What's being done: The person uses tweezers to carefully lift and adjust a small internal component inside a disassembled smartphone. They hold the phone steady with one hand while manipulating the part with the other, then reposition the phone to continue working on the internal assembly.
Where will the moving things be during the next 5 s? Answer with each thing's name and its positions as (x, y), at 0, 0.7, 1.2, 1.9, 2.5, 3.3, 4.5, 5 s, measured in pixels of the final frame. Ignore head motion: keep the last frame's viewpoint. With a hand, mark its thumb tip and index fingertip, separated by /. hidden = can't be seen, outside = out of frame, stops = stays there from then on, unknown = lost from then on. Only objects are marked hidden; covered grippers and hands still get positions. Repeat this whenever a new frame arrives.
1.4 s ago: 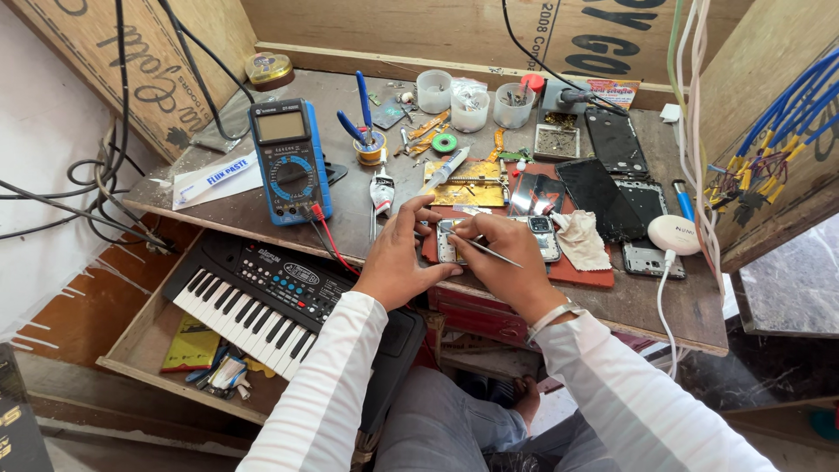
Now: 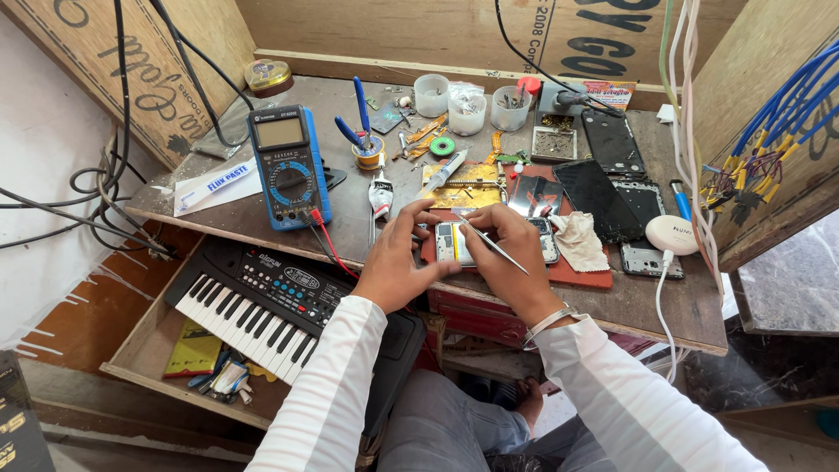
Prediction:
metal tweezers: (494, 246) (503, 244) (504, 246) (499, 245) (482, 249) (477, 250) (485, 246) (486, 249)
glue tube with pointed nozzle: (442, 176) (431, 170) (424, 166) stops
left hand: (456, 270)/(428, 200) (412, 206)/(410, 200) (446, 263)/(418, 210) (454, 274)/(420, 194) (452, 277)/(418, 192) stops
right hand: (465, 230)/(474, 224) (470, 224)/(481, 222) (471, 227)/(481, 225) (466, 229)/(473, 228) (455, 234)/(462, 229) (452, 238)/(461, 232) stops

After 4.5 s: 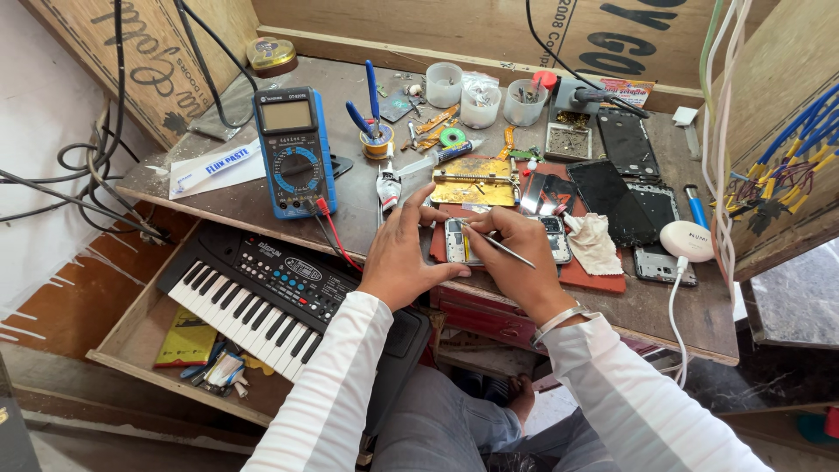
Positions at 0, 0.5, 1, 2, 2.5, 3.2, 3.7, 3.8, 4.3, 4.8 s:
metal tweezers: (501, 246) (501, 250) (499, 248) (495, 248) (499, 249) (517, 244) (564, 243) (571, 252) (590, 247) (563, 336)
opened smartphone with exposed white battery: (506, 240) (507, 241) (507, 242) (508, 241) (509, 240) (508, 241) (512, 238) (516, 237) (502, 215) (483, 261)
left hand: (468, 277)/(429, 183) (467, 276)/(429, 184) (467, 277)/(430, 184) (470, 277)/(430, 182) (471, 276)/(431, 183) (471, 279)/(435, 188) (483, 275)/(474, 196) (481, 272)/(473, 190) (456, 207)/(406, 152) (490, 251)/(464, 198)
right hand: (465, 232)/(477, 230) (464, 236)/(474, 233) (464, 237)/(475, 235) (462, 235)/(473, 232) (464, 234)/(476, 234) (480, 220)/(487, 215) (540, 205)/(539, 200) (553, 204)/(545, 194) (547, 227)/(559, 215) (500, 299)/(532, 300)

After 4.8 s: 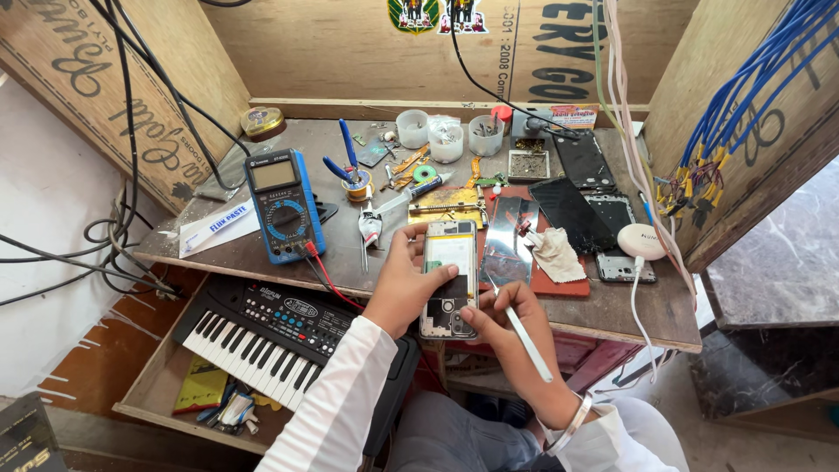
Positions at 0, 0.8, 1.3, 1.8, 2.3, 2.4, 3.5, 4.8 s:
metal tweezers: (524, 337) (534, 282) (522, 293) (522, 291) (529, 286) (528, 284) (530, 275) (531, 277)
opened smartphone with exposed white battery: (450, 279) (459, 293) stops
left hand: (456, 269)/(430, 226) (465, 280)/(438, 241) stops
right hand: (466, 311)/(495, 308) (502, 268)/(501, 260) (491, 281)/(489, 269) (486, 280)/(485, 270) (495, 281)/(488, 273) (493, 278)/(487, 270) stops

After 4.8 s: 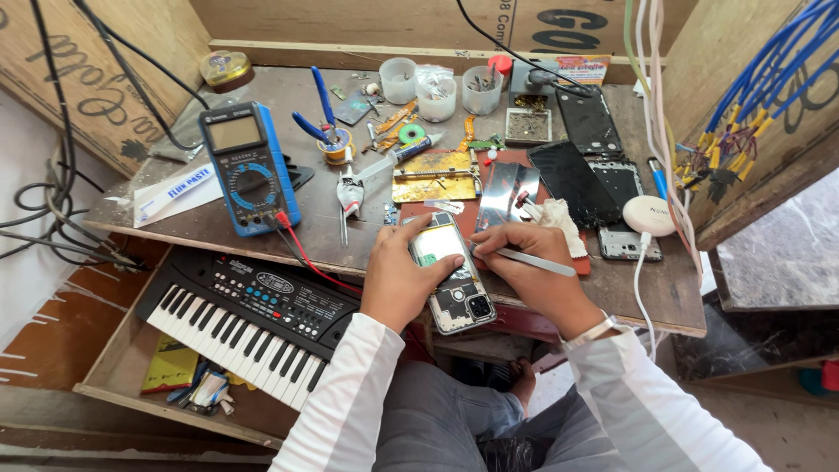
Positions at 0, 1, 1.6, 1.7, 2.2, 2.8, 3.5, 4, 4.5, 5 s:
metal tweezers: (527, 258) (525, 253) (519, 248) (523, 253) (519, 251) (518, 239) (518, 234) (514, 240) (517, 235) (526, 230)
right hand: (482, 252)/(479, 249) (480, 249)/(477, 244) (479, 244)/(477, 241) (480, 247)/(476, 244) (478, 244)/(476, 241) (475, 237)/(474, 235) (474, 235)/(475, 234) (474, 238)/(473, 237) (474, 236)/(474, 235) (480, 224)/(480, 214)

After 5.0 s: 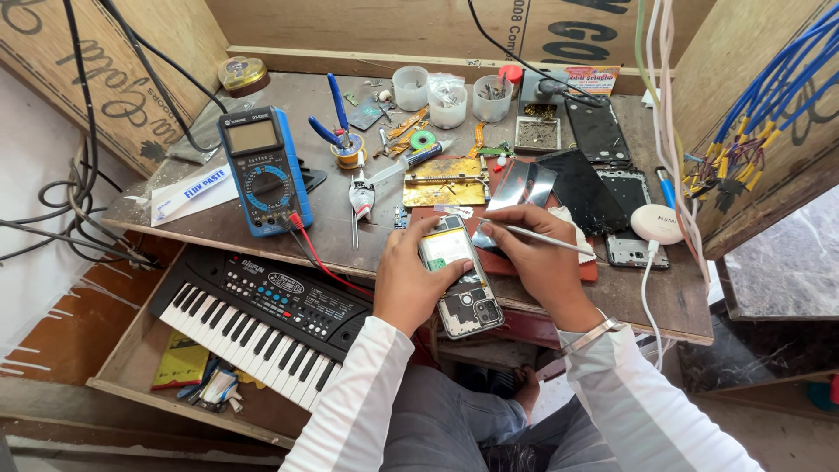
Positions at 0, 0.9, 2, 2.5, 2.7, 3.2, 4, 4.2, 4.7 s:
metal tweezers: (535, 236) (564, 256) (539, 253) stops
opened smartphone with exposed white battery: (458, 277) (458, 235) (474, 253) (470, 247) (474, 253) (469, 250) (478, 264) (473, 256) (474, 265)
left hand: (467, 266)/(434, 222) (459, 205)/(457, 185) (484, 231)/(466, 194) (475, 218)/(460, 188) (483, 227)/(463, 193) (474, 219)/(460, 189) (489, 238)/(473, 198) (482, 226)/(463, 190) (487, 236)/(473, 198)
right hand: (490, 229)/(490, 219) (532, 208)/(514, 205) (503, 216)/(515, 223) (501, 219)/(518, 221) (501, 210)/(516, 222) (507, 211)/(531, 212) (511, 201)/(527, 213) (505, 210)/(523, 217) (510, 201)/(526, 212)

